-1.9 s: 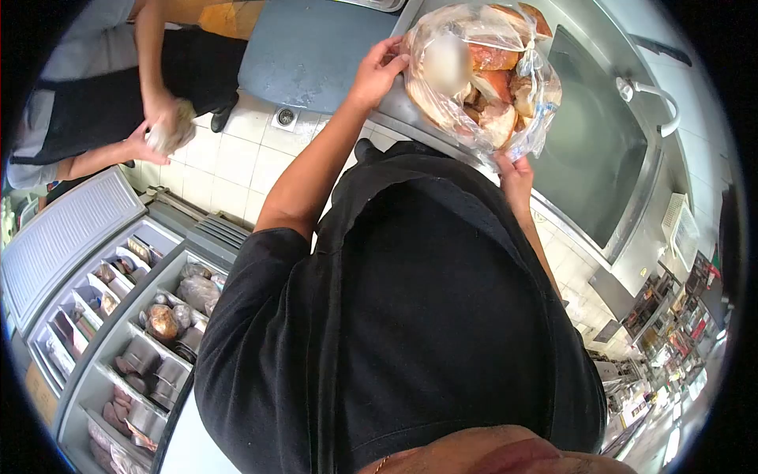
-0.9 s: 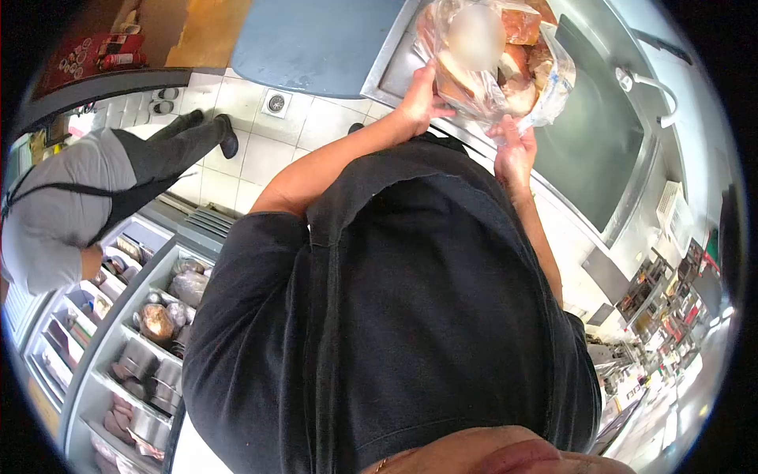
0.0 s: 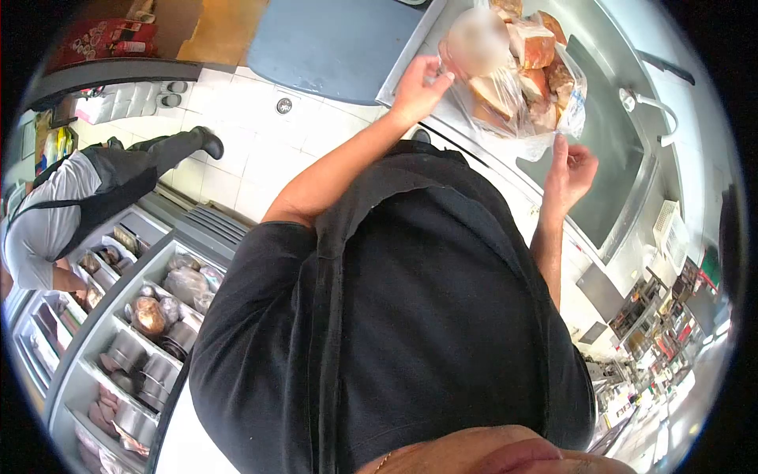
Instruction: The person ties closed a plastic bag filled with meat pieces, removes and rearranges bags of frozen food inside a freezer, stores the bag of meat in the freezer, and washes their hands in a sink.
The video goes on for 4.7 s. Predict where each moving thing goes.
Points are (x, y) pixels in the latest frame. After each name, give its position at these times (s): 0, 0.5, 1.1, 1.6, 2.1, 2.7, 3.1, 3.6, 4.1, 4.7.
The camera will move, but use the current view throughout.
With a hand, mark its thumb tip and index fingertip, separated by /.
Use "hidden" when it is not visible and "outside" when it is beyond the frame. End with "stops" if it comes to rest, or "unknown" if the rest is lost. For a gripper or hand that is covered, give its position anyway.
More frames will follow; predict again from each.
clear plastic bag of meat pieces: (512, 81) (514, 80) (515, 79) (524, 71) (537, 78) (548, 78) (554, 76) (550, 83) (552, 82) (532, 76)
left hand: (452, 77)/(440, 64) (459, 33)/(459, 31) (481, 16)/(475, 13) outside (516, 4)/outside outside outside outside outside (501, 80)/(524, 66)
right hand: (556, 136)/(567, 137) (584, 116)/(582, 112) (581, 106)/(579, 106) (598, 100)/(589, 95) (586, 99)/(586, 97) (608, 106)/(607, 101) (548, 135)/(553, 119) (539, 136)/(550, 106) (582, 149)/(592, 125) (605, 133)/(605, 108)

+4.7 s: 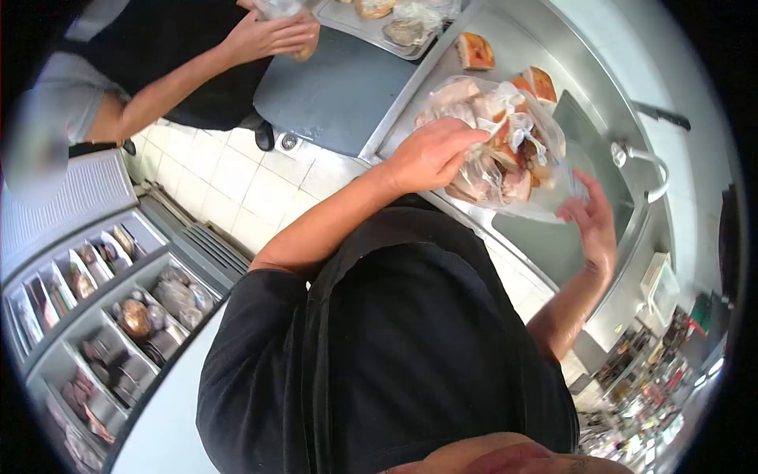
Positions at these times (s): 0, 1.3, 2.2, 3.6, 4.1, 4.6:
clear plastic bag of meat pieces: (495, 145) (485, 148) (510, 156) (588, 173) (571, 154) (523, 146)
left hand: (460, 151)/(484, 137) (438, 98)/(441, 84) (464, 110)/(462, 90) (508, 14)/(521, 7) (449, 17)/(472, 16) (431, 87)/(438, 83)
right hand: (571, 200)/(577, 172) (451, 140)/(441, 110) (474, 113)/(482, 90) (709, 241)/(709, 204) (682, 211)/(679, 186) (551, 88)/(563, 74)

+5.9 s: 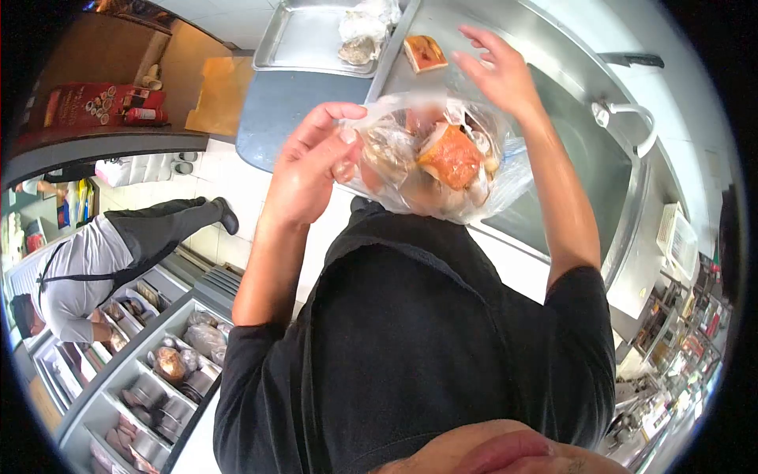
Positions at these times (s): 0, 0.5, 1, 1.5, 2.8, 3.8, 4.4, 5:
clear plastic bag of meat pieces: (432, 158) (403, 157) (420, 168) (431, 158) (413, 206) (403, 217) (422, 176) (418, 197)
square meat piece with golden skin: (424, 52) (436, 35) (383, 113) (410, 127) (387, 174) (384, 192) (400, 144) (390, 171)
meat piece with orange-red skin: (450, 155) (426, 157) (439, 183) (455, 165) (432, 205) (423, 211) (444, 171) (443, 194)
meat piece with brown skin and white fat: (499, 64) (499, 64) (499, 64) (495, 62) (484, 144) (457, 104) (471, 147) (469, 177)
left hand: (348, 130)/(360, 111) (334, 134)/(344, 111) (353, 129)/(361, 102) (348, 145)/(352, 115) (360, 172)/(366, 133) (366, 182)/(377, 139) (346, 182)/(357, 139) (331, 169)/(347, 136)
right hand: (452, 61)/(461, 29) (428, 34)/(426, 18) (387, 139)/(391, 102) (487, 72)/(503, 46) (490, 126)/(475, 123) (447, 110)/(474, 80) (530, 142)/(547, 140) (589, 228)/(587, 193)

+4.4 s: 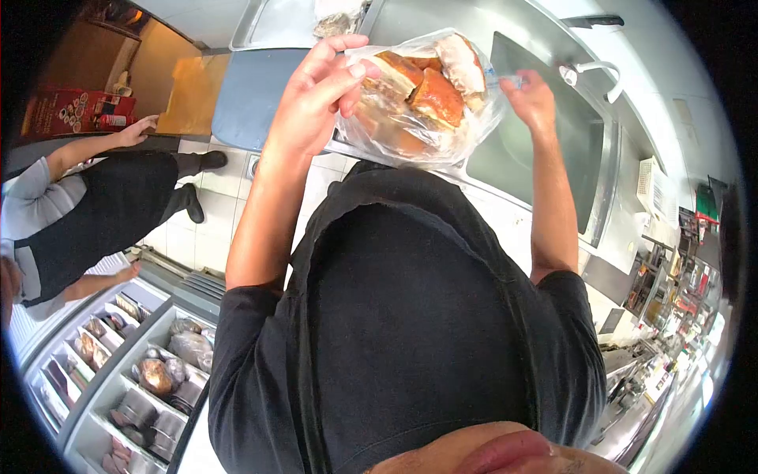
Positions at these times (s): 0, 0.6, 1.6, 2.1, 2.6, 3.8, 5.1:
clear plastic bag of meat pieces: (417, 101) (424, 96) (469, 66) (438, 67) (447, 67) (460, 84) (461, 91)
meat piece with brown skin and white fat: (462, 65) (479, 65) hidden hidden hidden hidden hidden
left hand: (359, 68)/(365, 43) (343, 63)/(353, 45) outside (415, 32)/(412, 13) (423, 53)/(422, 29) (450, 43)/(456, 33) (455, 46)/(457, 27)
right hand: (510, 78)/(524, 79) (581, 126)/(572, 97) (410, 60)/(387, 41) (444, 18)/(433, 9) (384, 31)/(384, 37) (463, 38)/(456, 37) (481, 54)/(484, 48)

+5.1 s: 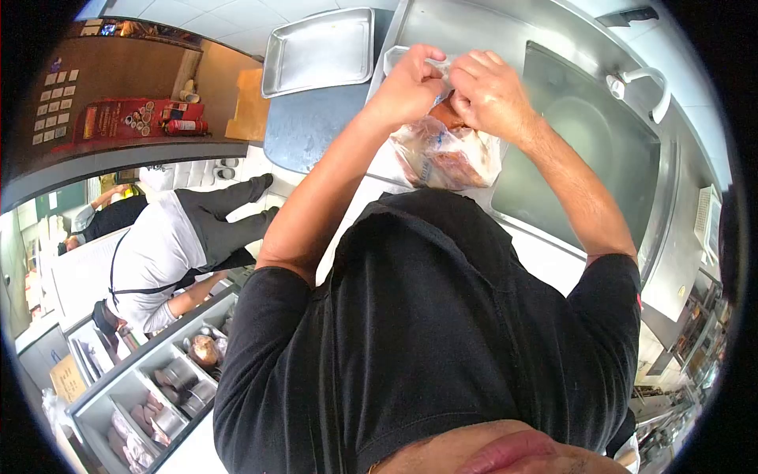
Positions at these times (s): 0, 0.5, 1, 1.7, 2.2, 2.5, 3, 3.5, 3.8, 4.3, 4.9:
clear plastic bag of meat pieces: (445, 136) (443, 138) (438, 133) (452, 126) (454, 123) (452, 121) (389, 142) (397, 139) (397, 136) (412, 142) (412, 145)
left hand: (439, 83)/(442, 58) (439, 103)/(449, 71) (434, 97)/(442, 64) (427, 108)/(443, 82) (427, 115)/(449, 87) (428, 126)/(451, 102) (403, 115)/(411, 85) (405, 108)/(411, 81) (401, 101)/(400, 68) (395, 116)/(382, 73) (407, 119)/(366, 78)
right hand: (463, 90)/(463, 84) (472, 106)/(472, 98) (454, 93)/(453, 86) (486, 129)/(483, 122) (490, 143)/(487, 138) (475, 176)/(474, 171) (392, 167)/(384, 163) (400, 164)/(396, 160) (383, 137)/(385, 137) (380, 91)/(383, 95) (385, 85)/(392, 91)

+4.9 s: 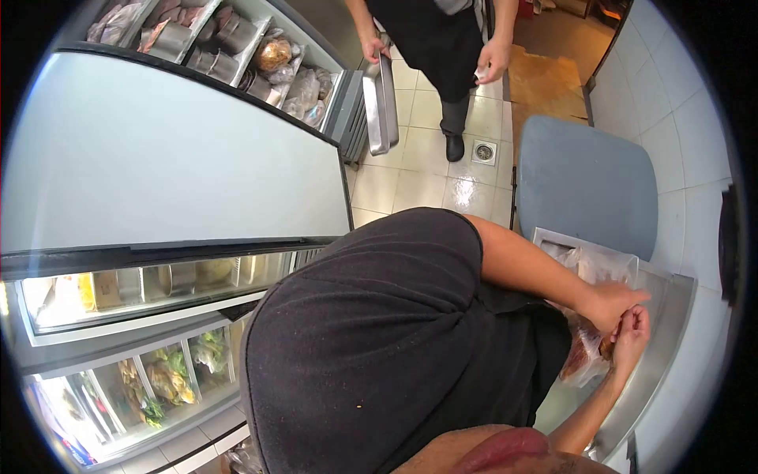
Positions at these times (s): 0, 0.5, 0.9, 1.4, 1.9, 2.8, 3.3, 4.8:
left hand: (612, 332)/(641, 297) (612, 339)/(647, 308) (621, 316)/(656, 300) (619, 312)/(649, 292) (617, 305)/(649, 282) (608, 330)/(636, 318) (601, 333)/(622, 328) (595, 318)/(621, 315)
right hand: (632, 306)/(627, 311) (634, 304)/(630, 300) (635, 301)/(631, 297) (625, 322)/(627, 308) (623, 319)/(626, 314) (606, 356)/(608, 366) (603, 369)/(604, 375) (596, 342)/(602, 353)

